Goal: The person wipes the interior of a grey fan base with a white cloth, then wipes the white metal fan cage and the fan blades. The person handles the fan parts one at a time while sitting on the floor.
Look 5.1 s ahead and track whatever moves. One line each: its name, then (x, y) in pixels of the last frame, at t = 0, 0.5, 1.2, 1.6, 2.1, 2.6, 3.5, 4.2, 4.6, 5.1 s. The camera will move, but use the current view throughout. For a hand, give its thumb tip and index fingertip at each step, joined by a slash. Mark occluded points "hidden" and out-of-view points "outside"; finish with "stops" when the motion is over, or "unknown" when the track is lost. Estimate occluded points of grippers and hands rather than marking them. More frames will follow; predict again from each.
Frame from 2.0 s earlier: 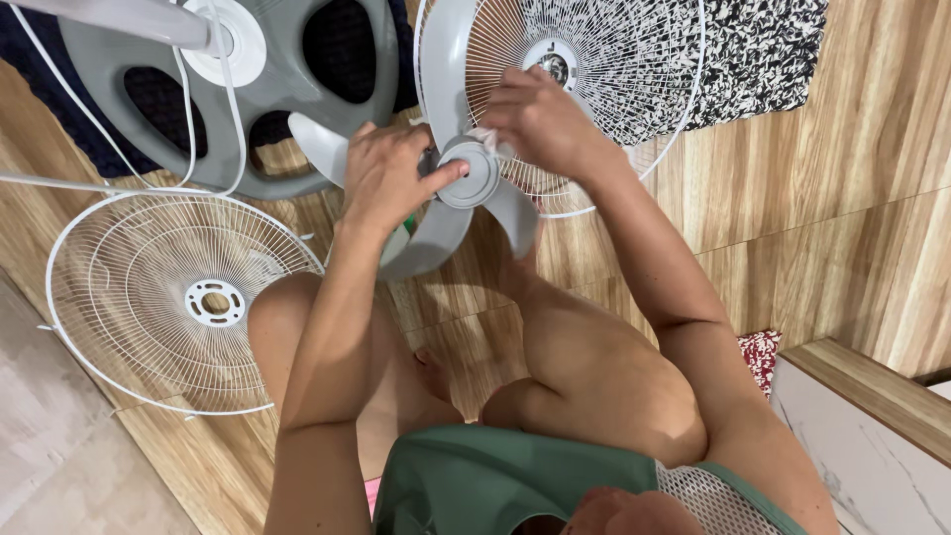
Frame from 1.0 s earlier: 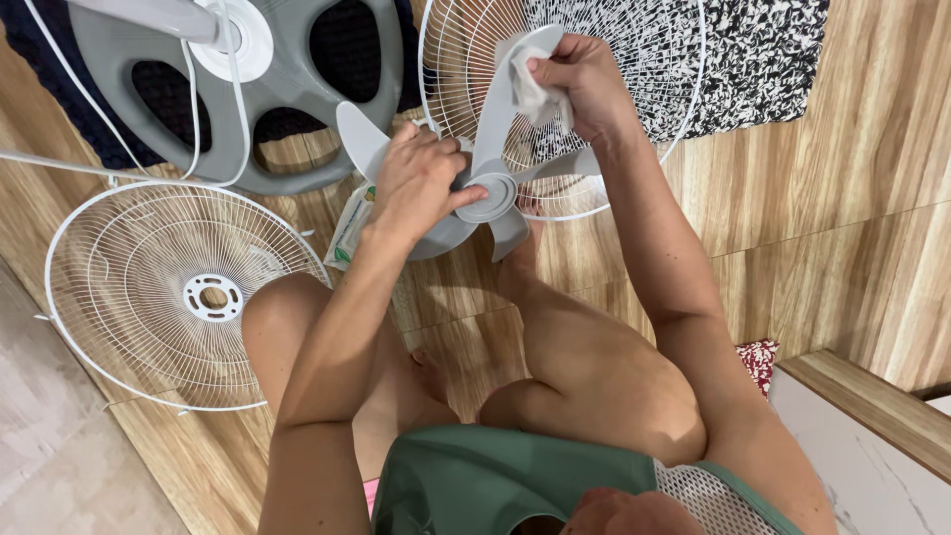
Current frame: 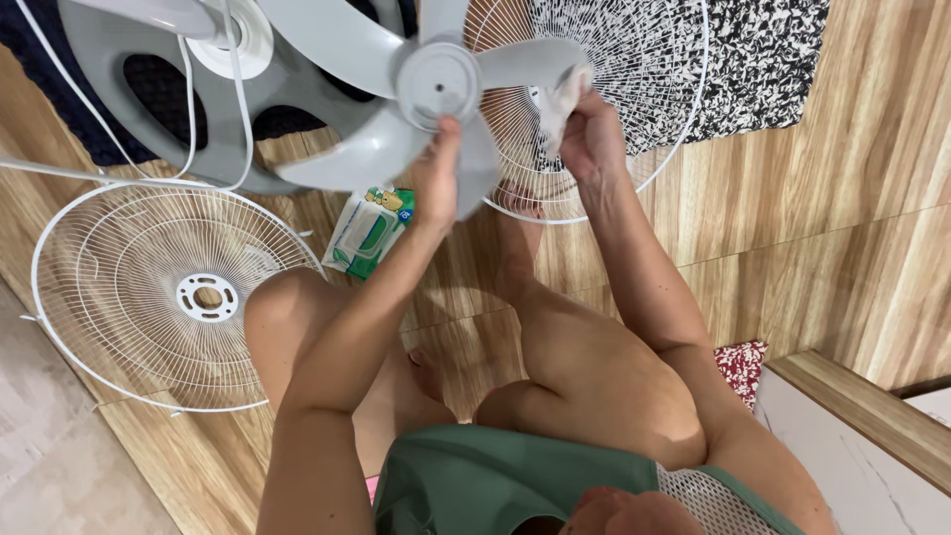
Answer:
grey five-blade fan propeller: (440, 86) (411, 77) (473, 101) (486, 120) (490, 126) (481, 140) (490, 163) (488, 181) (483, 188) (482, 186)
white wiping cloth: (560, 104) (564, 115) (532, 87) (536, 102) (615, 74) (567, 87) (520, 128) (593, 52) (545, 100) (495, 150)
left hand: (446, 120)/(448, 100) (406, 98)/(413, 82) (464, 118)/(468, 109) (478, 133)/(479, 123) (482, 137)/(481, 126) (476, 147)/(472, 136) (485, 170)/(471, 151) (484, 185)/(468, 173) stops
right hand: (575, 88)/(566, 71) (565, 106)/(561, 96) (538, 86)/(533, 74) (533, 91)/(531, 79) (617, 54)/(613, 41) (567, 73)/(567, 75) (511, 125)/(502, 108) (595, 40)/(592, 30) (540, 75)/(530, 81) (500, 131)/(487, 141)

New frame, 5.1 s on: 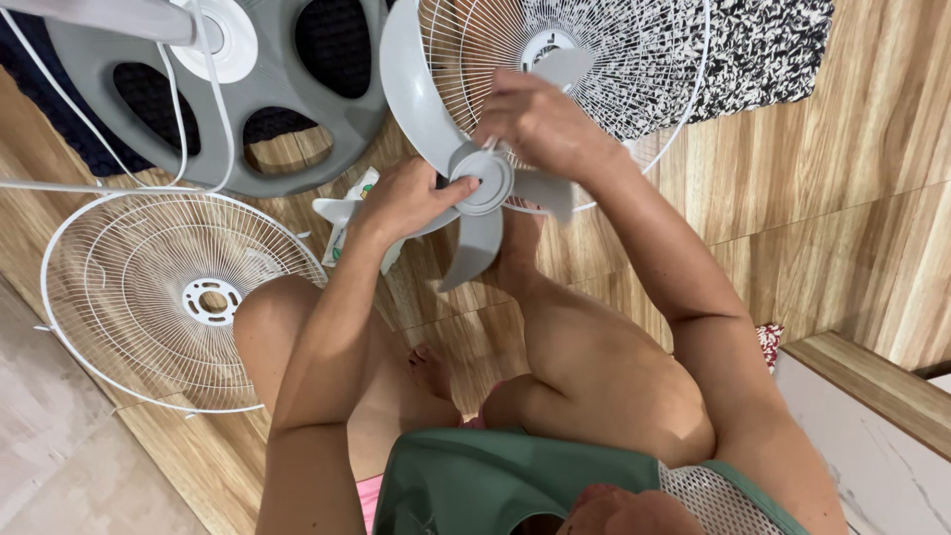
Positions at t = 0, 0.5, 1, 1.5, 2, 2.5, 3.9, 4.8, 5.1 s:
grey five-blade fan propeller: (480, 180) (471, 177) (472, 135) (495, 76) (442, 102) (430, 102) (481, 150) (463, 131) (453, 113)
white wiping cloth: (492, 143) (602, 48) (522, 107) (553, 77) (532, 122) (598, 82) (555, 114) (540, 98) (451, 106)
left hand: (476, 184)/(460, 173) (465, 181)/(456, 155) (473, 144)/(416, 93) (509, 169)/(486, 146) (440, 124)/(448, 108) (422, 121)/(421, 101) (471, 157)/(470, 148) (499, 156)/(436, 85) (476, 150)/(420, 75)
right hand: (496, 123)/(483, 133) (607, 44)/(595, 31) (516, 95)/(513, 84) (553, 65)/(539, 64) (557, 95)/(536, 88) (611, 58)/(594, 50) (547, 107)/(543, 90) (536, 99)/(530, 79) (453, 145)/(443, 131)

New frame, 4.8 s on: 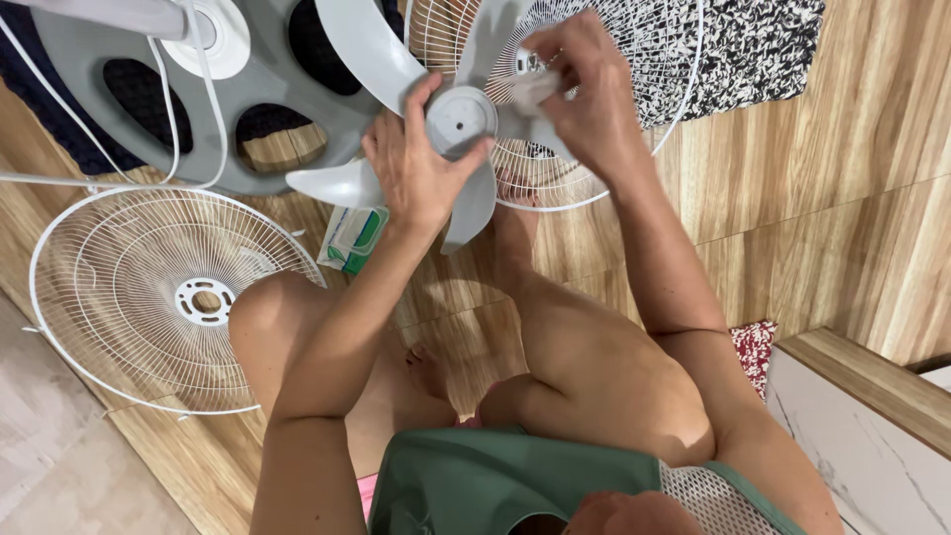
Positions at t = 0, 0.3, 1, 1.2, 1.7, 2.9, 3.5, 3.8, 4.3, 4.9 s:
grey five-blade fan propeller: (459, 123) (449, 106) (474, 129) (447, 123) (414, 77) (454, 107) (459, 104) (457, 93) (464, 103) (465, 114)
white wiping cloth: (536, 89) (446, 98) (528, 89) (621, 22) (500, 103) (468, 172) (469, 173) (479, 151) (484, 119) (485, 150)
left hand: (496, 149)/(432, 77) (473, 143)/(415, 66) (487, 171)/(458, 85) (470, 173)/(422, 76) (397, 125)/(432, 117) (432, 145)/(454, 154) (427, 131)/(454, 136) (413, 122)/(451, 136) (428, 132)/(457, 138) (410, 119)/(450, 146)
right hand: (533, 90)/(526, 70) (449, 138)/(439, 123) (530, 71)/(530, 55) (621, 3)/outside (498, 89)/(492, 75) (469, 153)/(448, 130) (464, 158)/(451, 139) (482, 151)/(466, 136) (503, 130)/(482, 112) (483, 145)/(479, 128)

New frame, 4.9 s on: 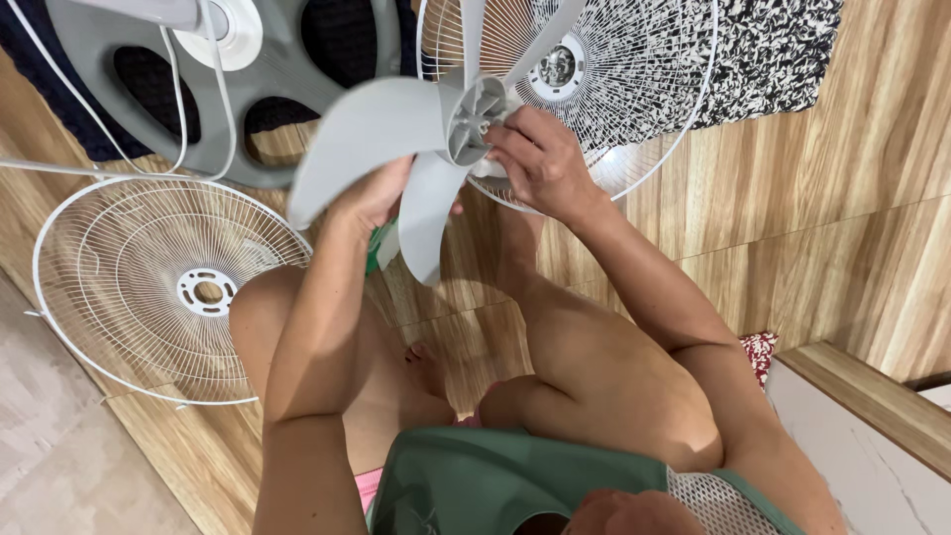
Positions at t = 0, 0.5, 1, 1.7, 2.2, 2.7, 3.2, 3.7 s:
grey five-blade fan propeller: (474, 119) (467, 78) (459, 109) (461, 112) (463, 120) (452, 119) (462, 119) (459, 136)
white wiping cloth: (493, 155) (486, 148) (462, 174) (490, 130) (485, 133) (471, 173) (526, 111) (481, 159)
left hand: (419, 122)/(457, 150) (450, 149)/(425, 62) (443, 163)/(443, 58) (437, 151)/(451, 133) (445, 150)/(446, 95) (452, 154)/(454, 66) (429, 142)/(439, 74) (408, 111)/(450, 137)
right hand: (492, 150)/(489, 134) (475, 137)/(477, 126) (464, 161)/(452, 139) (506, 132)/(495, 113) (496, 149)/(477, 125) (476, 168)/(463, 149) (532, 111)/(530, 102) (477, 161)/(476, 144)

